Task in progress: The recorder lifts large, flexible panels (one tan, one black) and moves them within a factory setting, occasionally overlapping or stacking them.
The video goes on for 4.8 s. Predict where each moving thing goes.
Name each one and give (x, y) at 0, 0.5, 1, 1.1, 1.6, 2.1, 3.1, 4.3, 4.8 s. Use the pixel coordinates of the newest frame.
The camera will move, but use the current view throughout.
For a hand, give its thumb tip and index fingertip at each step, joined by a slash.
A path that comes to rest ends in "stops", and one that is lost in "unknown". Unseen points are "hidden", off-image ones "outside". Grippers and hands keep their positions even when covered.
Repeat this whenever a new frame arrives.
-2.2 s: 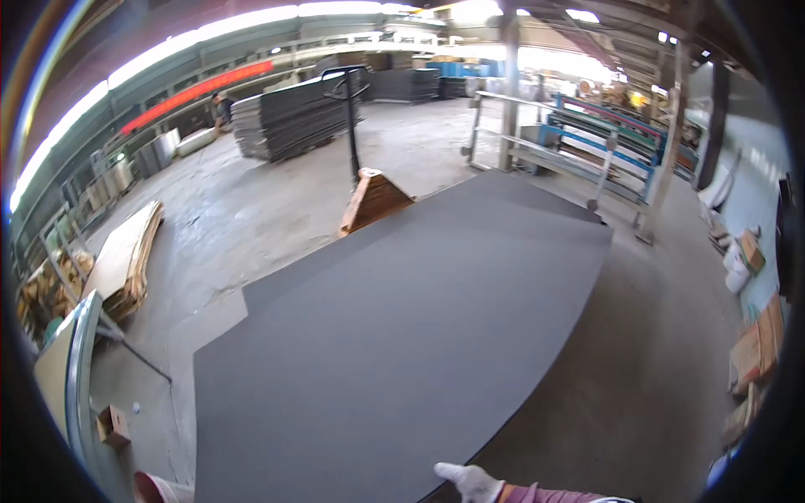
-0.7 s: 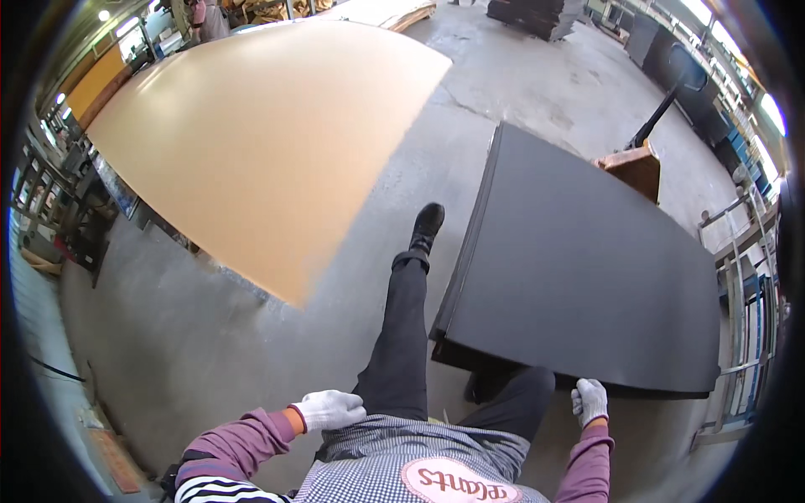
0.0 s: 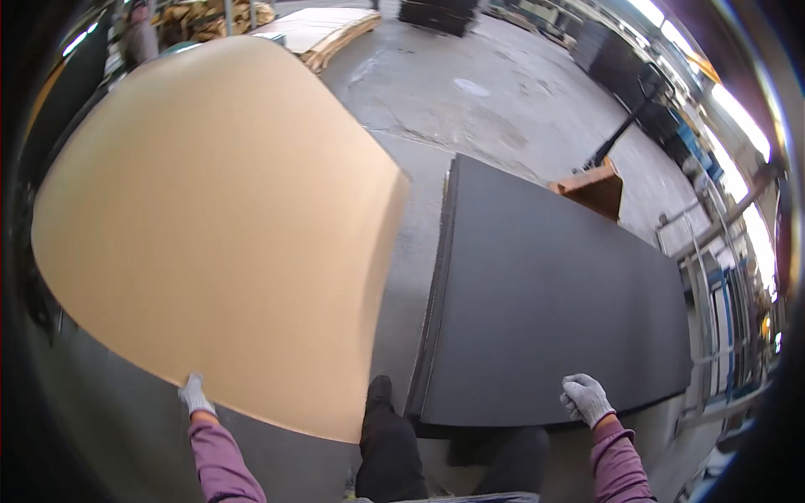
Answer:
large flexible tan and black sheet: (226, 233) (261, 247) (632, 258) (628, 267) (591, 344) (588, 339) (550, 307) (560, 313) (560, 313)
large flexible tan and black sheet: hidden hidden hidden hidden hidden (596, 258) (596, 258) (268, 217) (456, 245)
left hand: (195, 373)/(190, 369) (85, 291)/(98, 266) (669, 352)/(666, 335) (686, 325)/(700, 284) (724, 358)/(732, 328) (433, 415)/(430, 426) (439, 345)/(423, 326) (143, 311)/(148, 300) (239, 68)/(273, 53)
right hand: (570, 383)/(567, 383) (579, 417)/(574, 413) (631, 425)/(656, 414) (630, 413)/(635, 414) (548, 450)/(563, 446) (507, 467)/(496, 451) (557, 409)/(551, 413) (577, 413)/(575, 413) (573, 454)/(570, 455)

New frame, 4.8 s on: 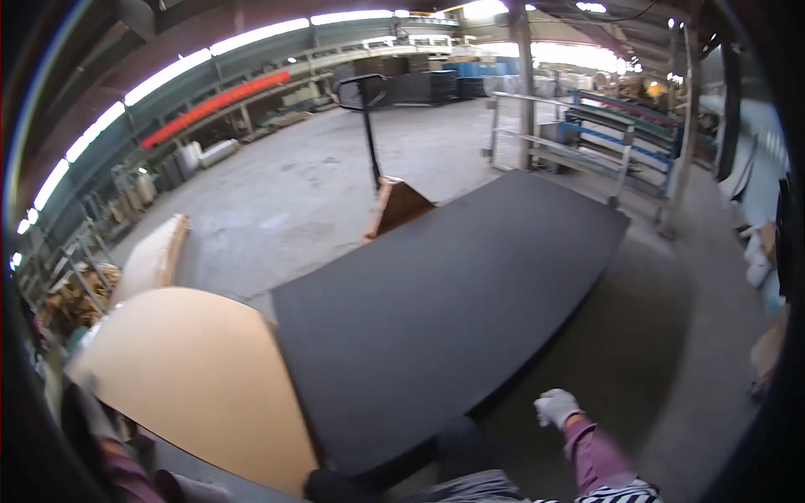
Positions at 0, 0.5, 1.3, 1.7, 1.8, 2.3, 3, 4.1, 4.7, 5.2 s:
large flexible tan and black sheet: (201, 377) (534, 240) (402, 346) (395, 322) (433, 304) (433, 304) (433, 304) hidden hidden hidden
large flexible tan and black sheet: hidden hidden (71, 414) (71, 414) (71, 414) (96, 445) (160, 464) (483, 325) (422, 348) (419, 324)
left hand: (78, 370)/(83, 356) (479, 443)/(457, 391) (295, 496)/(300, 495) (294, 480)/(310, 493) (261, 486)/(281, 492) outside unknown
right hand: (531, 405)/(530, 409) (452, 465)/(454, 467) (514, 392)/(505, 399) (460, 387)/(459, 389) (492, 389)/(492, 390) (539, 388)/(543, 385) (505, 391)/(510, 390) (520, 423)/(517, 429) (500, 397)/(503, 399) (515, 387)/(513, 391)

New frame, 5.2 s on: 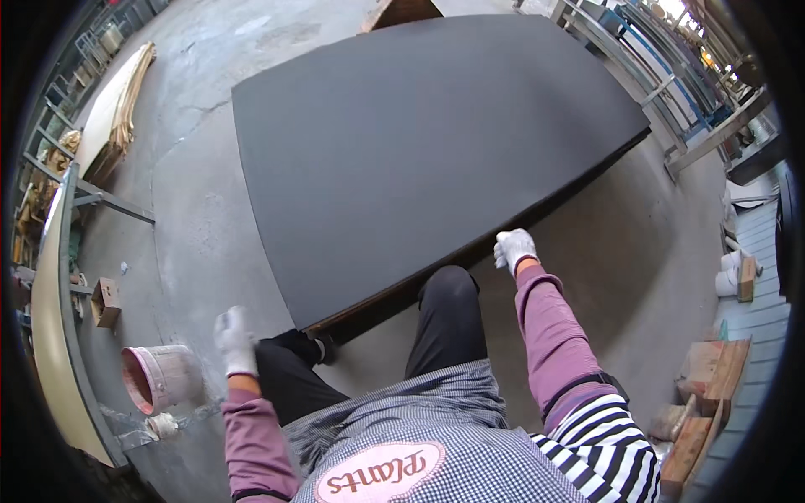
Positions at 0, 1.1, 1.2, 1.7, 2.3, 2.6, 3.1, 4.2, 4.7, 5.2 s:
large flexible tan and black sheet: (53, 340) (118, 279) (116, 276) (106, 174) hidden (546, 23) (424, 169) (407, 124) stops
left hand: (233, 308)/(240, 314) (177, 417)/(181, 411) (179, 416)/(183, 411) unknown
right hand: (497, 241)/(492, 245) (475, 274)/(485, 263) (474, 276)/(483, 264) (417, 246)/(422, 232) (541, 259)/(532, 217) (527, 268)/(517, 269) (528, 284)/(524, 296) (488, 229)/(485, 233) (527, 217)/(526, 223) (526, 257)/(533, 267)

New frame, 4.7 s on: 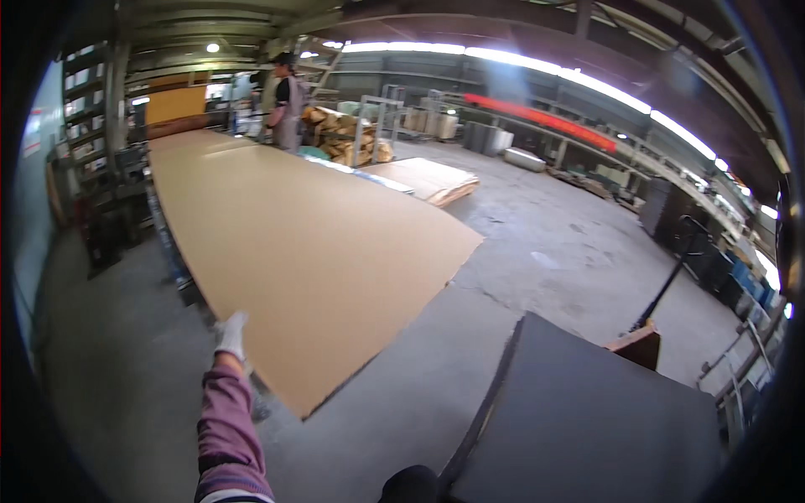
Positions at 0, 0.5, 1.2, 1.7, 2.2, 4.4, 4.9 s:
large flexible tan and black sheet: (308, 245) (344, 276) (470, 337) (708, 369) (626, 466) (593, 442) (593, 442)
large flexible tan and black sheet: hidden hidden (243, 147) hidden hidden (316, 300) (354, 323)
left hand: (242, 312)/(241, 311) (259, 387)/(265, 390) (254, 334)/(256, 323) outside unknown

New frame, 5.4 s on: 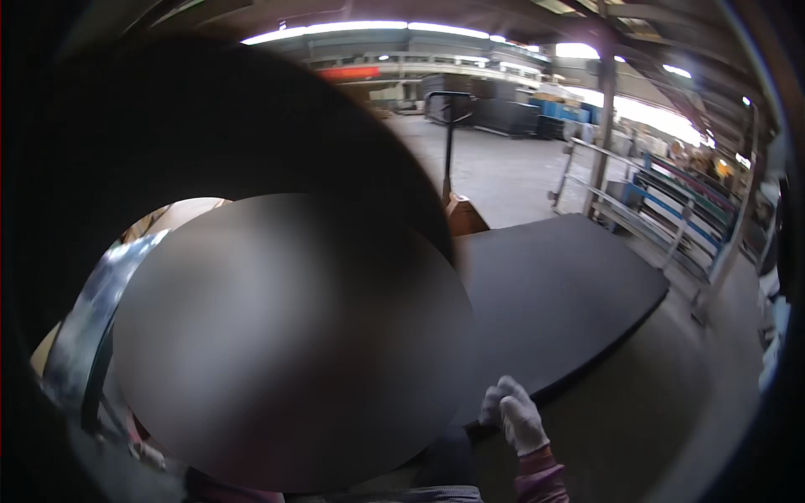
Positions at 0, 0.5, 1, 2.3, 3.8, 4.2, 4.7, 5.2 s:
large flexible tan and black sheet: (252, 138) (510, 294) (457, 339) (469, 300) (469, 300) (469, 300) hidden hidden
large flexible tan and black sheet: hidden hidden hidden hidden (187, 325) (513, 145) (476, 334) (434, 342)
left hand: (391, 323)/(386, 315) (225, 436)/(209, 418) (195, 469)/(208, 475) (132, 472)/(141, 466) (115, 291)/(116, 270) (462, 456)/(473, 434) (197, 467)/(187, 466) (234, 464)/(237, 466)
right hand: (506, 401)/(502, 388) (526, 431)/(522, 441) (530, 428)/(529, 440) (526, 409)/(525, 412) (479, 415)/(477, 417) (538, 391)/(530, 388) (529, 431)/(524, 443) (513, 419)/(510, 424)

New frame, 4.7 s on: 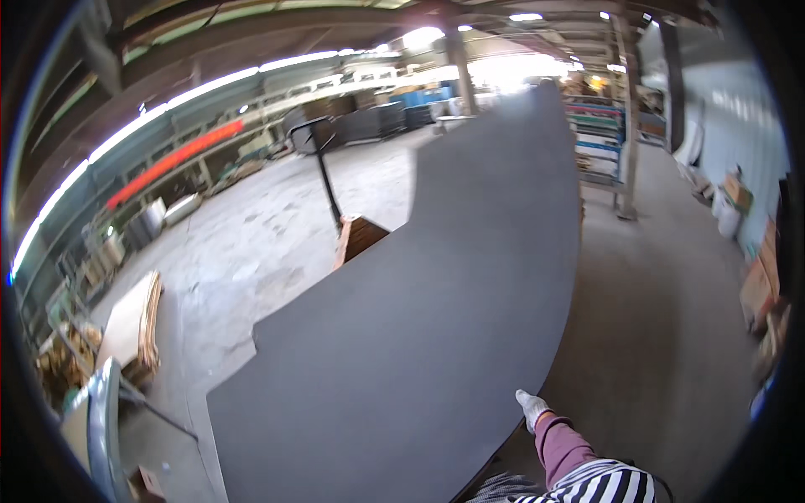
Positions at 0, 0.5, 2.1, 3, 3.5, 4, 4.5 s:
large flexible tan and black sheet: (415, 333) (388, 358) (414, 300) (414, 300) (414, 300) hidden hidden
large flexible tan and black sheet: hidden hidden (161, 500) (128, 375) (452, 171) (385, 372) (363, 354)
left hand: outside outside outside (149, 370)/(145, 377) (345, 456)/(328, 426) unknown
right hand: (518, 391)/(521, 403) (499, 388)/(499, 394) (541, 387)/(545, 380) (436, 404)/(433, 400) (435, 449)/(426, 456) (407, 498)/outside (469, 399)/(463, 402)

